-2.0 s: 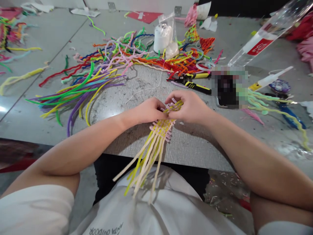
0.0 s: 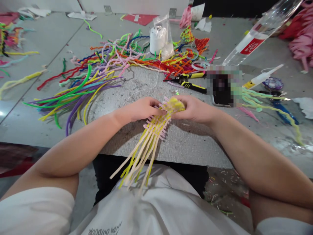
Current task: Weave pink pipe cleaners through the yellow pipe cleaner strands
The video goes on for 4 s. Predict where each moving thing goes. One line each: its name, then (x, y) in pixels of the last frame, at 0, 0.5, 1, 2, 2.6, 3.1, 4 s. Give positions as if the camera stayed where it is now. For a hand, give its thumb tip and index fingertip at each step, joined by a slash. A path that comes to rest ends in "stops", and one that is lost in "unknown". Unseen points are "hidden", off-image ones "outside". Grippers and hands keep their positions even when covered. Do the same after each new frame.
woven yellow and pink pipe cleaner mat: (155, 130) (157, 123) (156, 124) (172, 123) (173, 126) (171, 126) (156, 130)
left hand: (168, 116)/(164, 116) (170, 110)/(166, 102) (169, 110)/(165, 104) (167, 107)/(163, 107) (165, 107)/(160, 111) (164, 104)/(159, 108) (166, 118)/(160, 122)
right hand: (169, 119)/(168, 111) (163, 111)/(169, 111) (164, 110)/(170, 110) (166, 107)/(166, 101) (163, 112)/(165, 107) (163, 111)/(163, 106) (170, 117)/(170, 111)

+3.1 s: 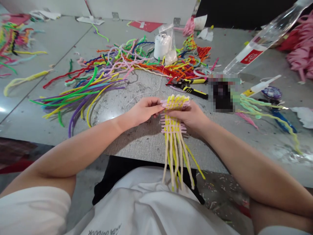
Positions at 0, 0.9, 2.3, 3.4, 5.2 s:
woven yellow and pink pipe cleaner mat: (173, 129) (158, 133) (159, 135) (159, 136) (163, 123)
left hand: (167, 108)/(161, 111) (168, 120)/(161, 125) (165, 121)/(158, 125) (167, 119)/(159, 125) (163, 109)/(162, 110)
right hand: (165, 114)/(166, 109) (171, 120)/(172, 114) (169, 118)/(164, 110) (170, 119)/(167, 117) (184, 93)/(171, 102)

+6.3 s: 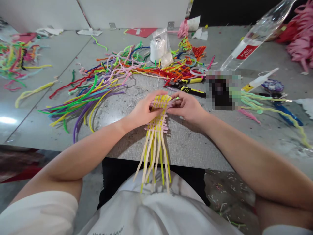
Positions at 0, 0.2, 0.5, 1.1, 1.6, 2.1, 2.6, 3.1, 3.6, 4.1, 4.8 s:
woven yellow and pink pipe cleaner mat: (156, 128) (155, 127) (153, 123) (156, 122) (160, 122) (171, 123) (171, 126) (171, 126) (165, 126) (166, 128) (163, 125)
right hand: (164, 113)/(169, 101) (165, 111)/(168, 107) (162, 113)/(165, 117) (166, 111)/(166, 115) (163, 107)/(168, 110) (164, 108)/(165, 106) (160, 115)/(161, 107) (161, 112)/(163, 106) (165, 107)/(165, 105) (165, 108)/(166, 86) (167, 108)/(174, 83)

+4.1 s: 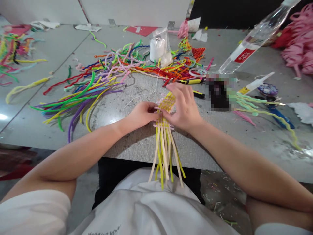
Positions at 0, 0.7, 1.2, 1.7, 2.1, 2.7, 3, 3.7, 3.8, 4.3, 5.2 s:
woven yellow and pink pipe cleaner mat: (164, 128) (161, 125) (160, 126) (156, 127) (160, 128) (156, 125) (154, 125) (154, 122) (154, 123) (155, 122) (168, 123)
left hand: (163, 116)/(163, 114) (161, 108)/(158, 112) (159, 107)/(158, 109) (161, 113)/(161, 111) (162, 116)/(156, 118) (162, 111)/(163, 108) (165, 114)/(164, 109) (165, 114)/(163, 105) (166, 115)/(163, 106) (165, 115)/(163, 108) (162, 108)/(159, 111)
right hand: (164, 108)/(165, 85) (166, 108)/(173, 83) (163, 112)/(167, 103) (162, 111)/(165, 96) (164, 111)/(156, 97) (164, 110)/(170, 93) (161, 111)/(169, 96) (161, 114)/(168, 103) (161, 114)/(169, 102) (165, 106)/(175, 99) (159, 110)/(160, 106)

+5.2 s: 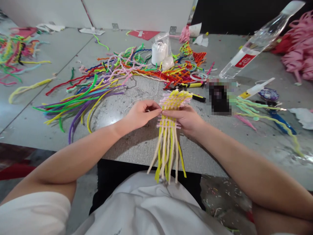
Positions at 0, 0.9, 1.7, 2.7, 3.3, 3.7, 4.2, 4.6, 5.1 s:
woven yellow and pink pipe cleaner mat: (169, 126) (165, 130) (157, 130) (156, 129) (156, 127) (156, 123) stops
left hand: (163, 111)/(160, 114) (164, 115)/(163, 111) (165, 121)/(160, 124) (164, 121)/(163, 121) (164, 120)/(163, 119) (160, 106)/(162, 112) (167, 119)/(165, 117) (165, 119)/(163, 118) (166, 118)/(165, 113)
right hand: (160, 113)/(161, 109) (164, 114)/(168, 98) (166, 114)/(165, 88) (166, 113)/(164, 93) (168, 112)/(166, 93) (165, 112)/(172, 99) unknown

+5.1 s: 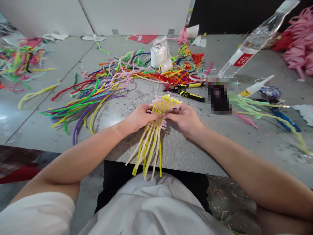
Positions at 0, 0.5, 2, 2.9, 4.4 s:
left hand: (166, 119)/(165, 114) (163, 116)/(163, 112) (163, 116)/(163, 112) (164, 118)/(165, 114) (161, 111)/(162, 109)
right hand: (161, 115)/(164, 108) (163, 115)/(168, 108) (160, 115)/(169, 113) (162, 114)/(165, 115) (161, 113)/(164, 115)

